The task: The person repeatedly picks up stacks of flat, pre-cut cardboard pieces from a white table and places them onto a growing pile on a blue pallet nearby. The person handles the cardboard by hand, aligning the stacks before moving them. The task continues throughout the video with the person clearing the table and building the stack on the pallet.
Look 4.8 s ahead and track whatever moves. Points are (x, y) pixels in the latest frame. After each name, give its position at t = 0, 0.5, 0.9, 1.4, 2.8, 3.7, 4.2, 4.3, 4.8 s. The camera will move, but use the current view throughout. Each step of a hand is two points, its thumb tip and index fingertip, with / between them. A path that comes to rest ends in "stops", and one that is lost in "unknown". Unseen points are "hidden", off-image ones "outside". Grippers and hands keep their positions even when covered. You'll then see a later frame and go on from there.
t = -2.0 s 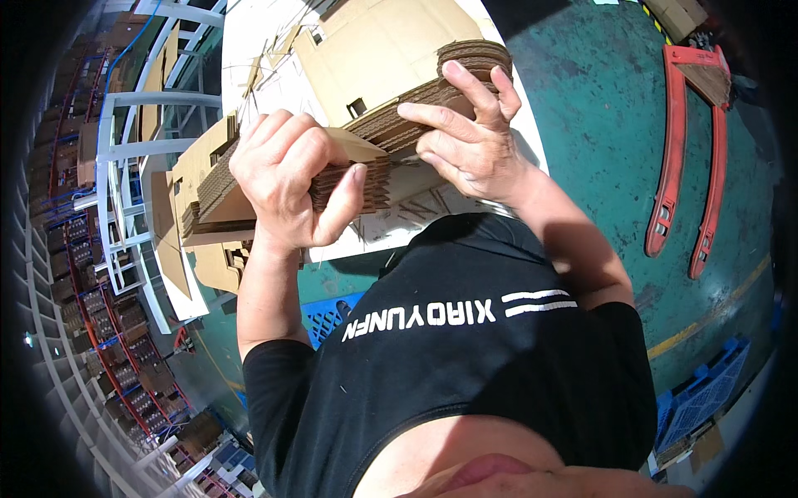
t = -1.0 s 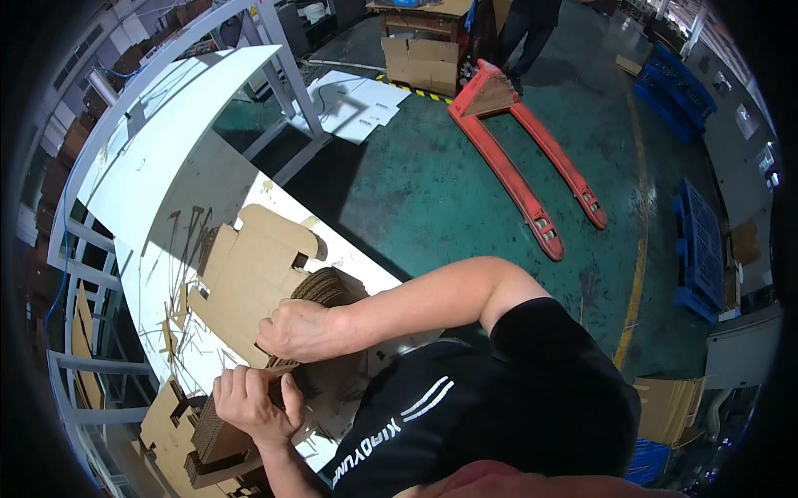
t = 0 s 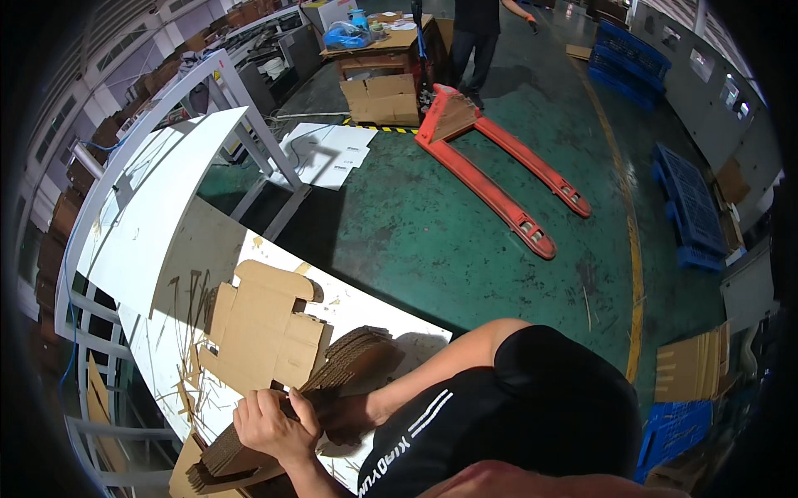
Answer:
stack of die-cut cardboard sheets: (299, 408) (297, 413) (299, 416) (300, 420) (297, 421) (298, 420) (298, 420) (299, 422) (307, 430)
left hand: (291, 390)/(279, 404) (299, 398)/(286, 412) (302, 403)/(290, 417) (311, 407)/(299, 426) (320, 407)/(306, 431) unknown
right hand: (316, 429)/(317, 436) (334, 407)/(334, 421) (342, 409)/(328, 419) (343, 411)/(343, 415) unknown

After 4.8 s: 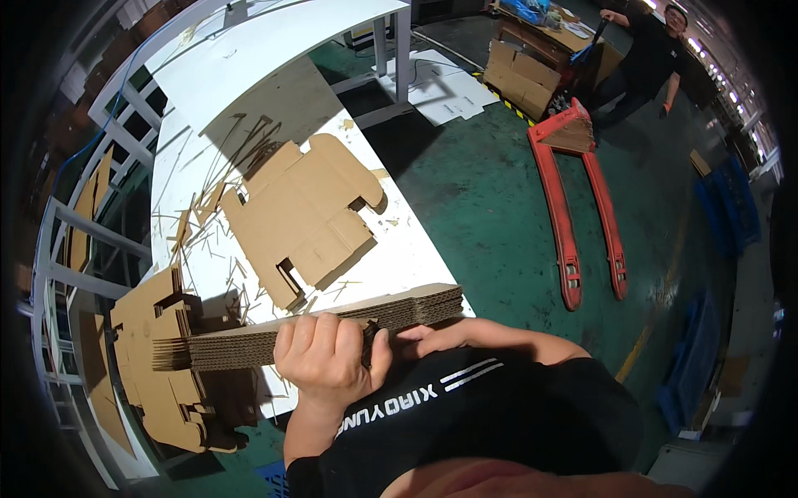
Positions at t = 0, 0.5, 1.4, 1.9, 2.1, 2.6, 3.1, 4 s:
stack of die-cut cardboard sheets: (318, 334) (334, 333) (358, 320) (369, 304) (353, 313) (332, 311) (334, 311) (332, 291)
left hand: (379, 328)/(349, 342) (368, 324)/(340, 331) (403, 321)/(361, 334) (420, 293)/(388, 299) (420, 268)/(387, 278) (421, 267)/(388, 269) (227, 351)/(152, 344) (239, 334)/(203, 338)
right hand: (401, 357)/(383, 353) (451, 316)/(454, 266) (436, 309)/(450, 278) (437, 298)/(458, 243) (438, 277)/(494, 227) (357, 297)/(367, 258) (370, 302)/(383, 249) (360, 287)/(372, 237)

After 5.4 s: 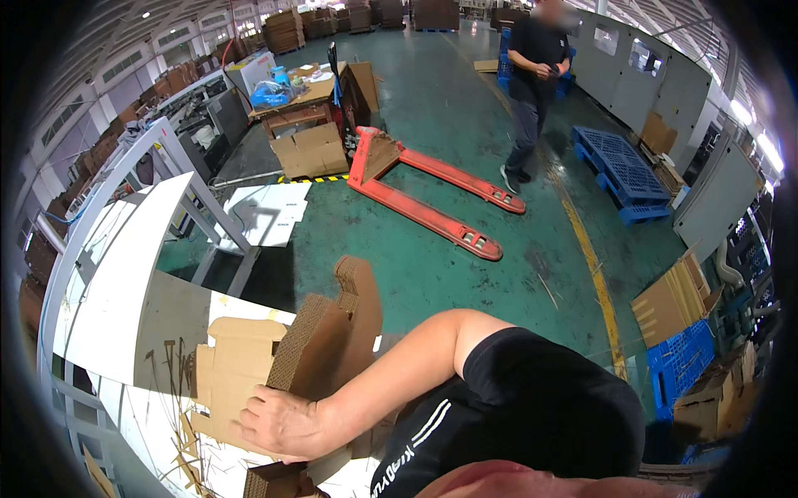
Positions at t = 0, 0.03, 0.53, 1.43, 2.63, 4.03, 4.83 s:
stack of die-cut cardboard sheets: (318, 367) (317, 367) (331, 364) (317, 413) (314, 419) (317, 444) (305, 446)
left hand: (281, 459)/(256, 494) (281, 460)/(257, 496) (277, 463)/(252, 497) (334, 424)/(276, 421) (350, 425)/(303, 424) (326, 418)/(332, 401) (374, 449)/(335, 476)
right hand: (281, 446)/(267, 431) (282, 447)/(267, 432) (320, 459)/(307, 449) (305, 417)/(295, 410) (298, 415)/(294, 408) (269, 412)/(272, 406) (255, 367)/(263, 361)

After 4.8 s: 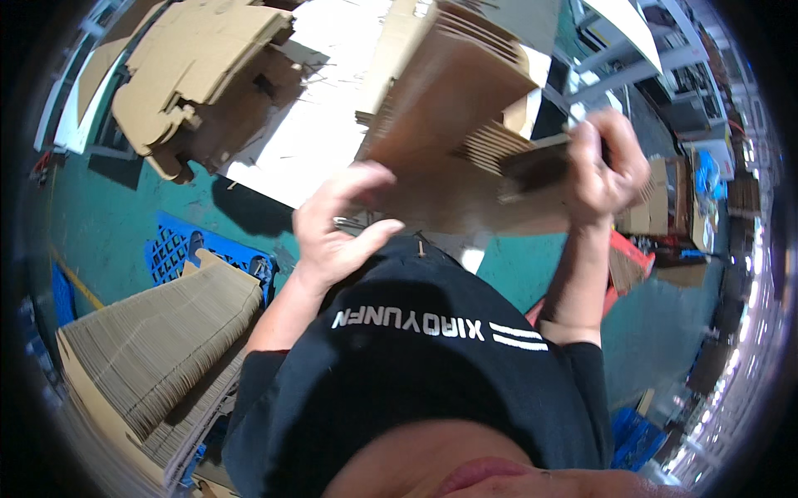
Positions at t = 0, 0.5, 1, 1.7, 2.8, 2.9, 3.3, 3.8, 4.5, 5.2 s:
stack of die-cut cardboard sheets: (461, 156) (470, 121) (479, 69) outside (158, 68) stops
left hand: (401, 228)/(375, 169) (419, 202)/(401, 149) (361, 152)/(398, 153) (178, 98)/(193, 62) (292, 317)/(292, 316) (310, 335)/(310, 337) (331, 330)/(326, 330) (379, 352)/(381, 354) (372, 357)/(368, 356) (426, 425)/(426, 427)
right hand: (576, 125)/(583, 141) (645, 42)/(637, 56) unknown

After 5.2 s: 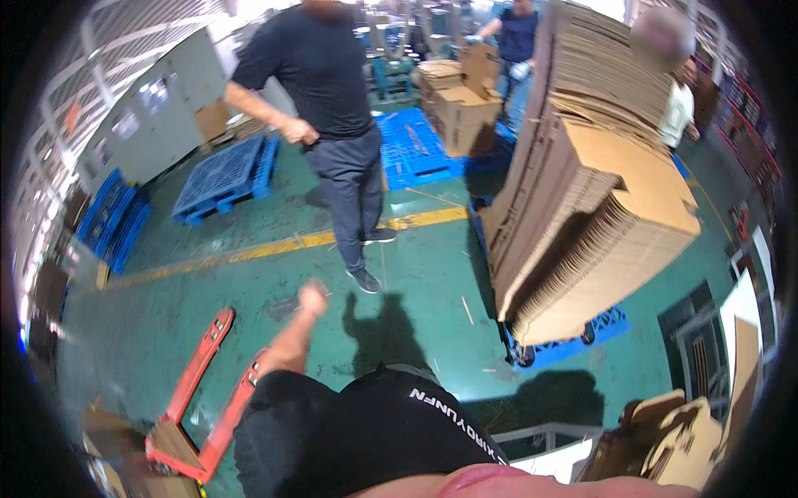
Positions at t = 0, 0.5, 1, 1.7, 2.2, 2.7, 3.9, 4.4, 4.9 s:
left hand: (332, 301)/(330, 297) (386, 346)/(387, 340) (403, 352)/(407, 352) (520, 470)/(526, 474) outside outside outside outside outside
right hand: (500, 464)/(509, 465) (486, 489)/(491, 491) outside outside outside outside outside outside outside

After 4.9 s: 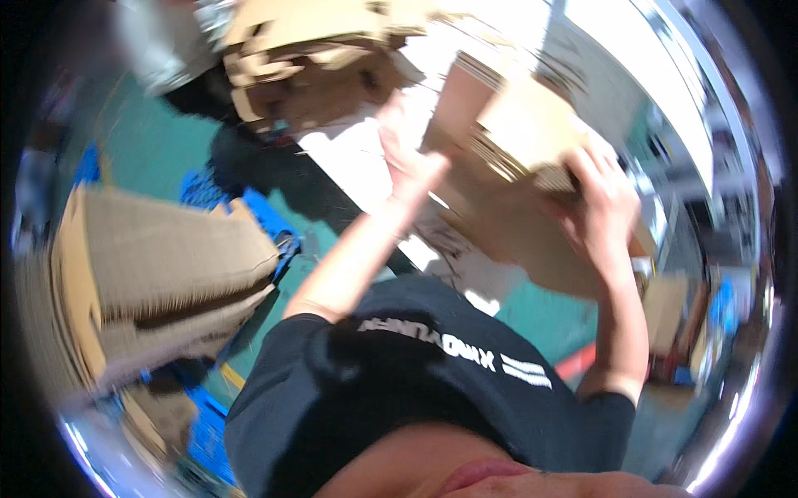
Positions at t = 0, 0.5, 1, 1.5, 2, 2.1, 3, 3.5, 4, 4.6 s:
stack of die-cut cardboard sheets: (524, 193) (482, 198) (492, 213) (501, 222) (511, 223) (524, 224) (532, 184) (537, 174) (584, 205) (591, 210)
left hand: (458, 148)/(432, 107) (492, 179)/(494, 145) (500, 175)/(494, 177) (500, 199)/(492, 192) (508, 154)/(520, 142) (515, 142)/(533, 119) (525, 176)/(525, 121) (486, 113)/(482, 69) (582, 211)/(608, 173) (583, 235)/(580, 192)
right hand: (562, 199)/(575, 172) (552, 202)/(564, 156) (550, 212)/(562, 174) (534, 253)/(568, 209) (530, 253)/(563, 216) (530, 246)/(564, 215) (600, 195)/(644, 178) (589, 221)/(616, 217) (577, 236)/(603, 233) (575, 214)/(590, 203)

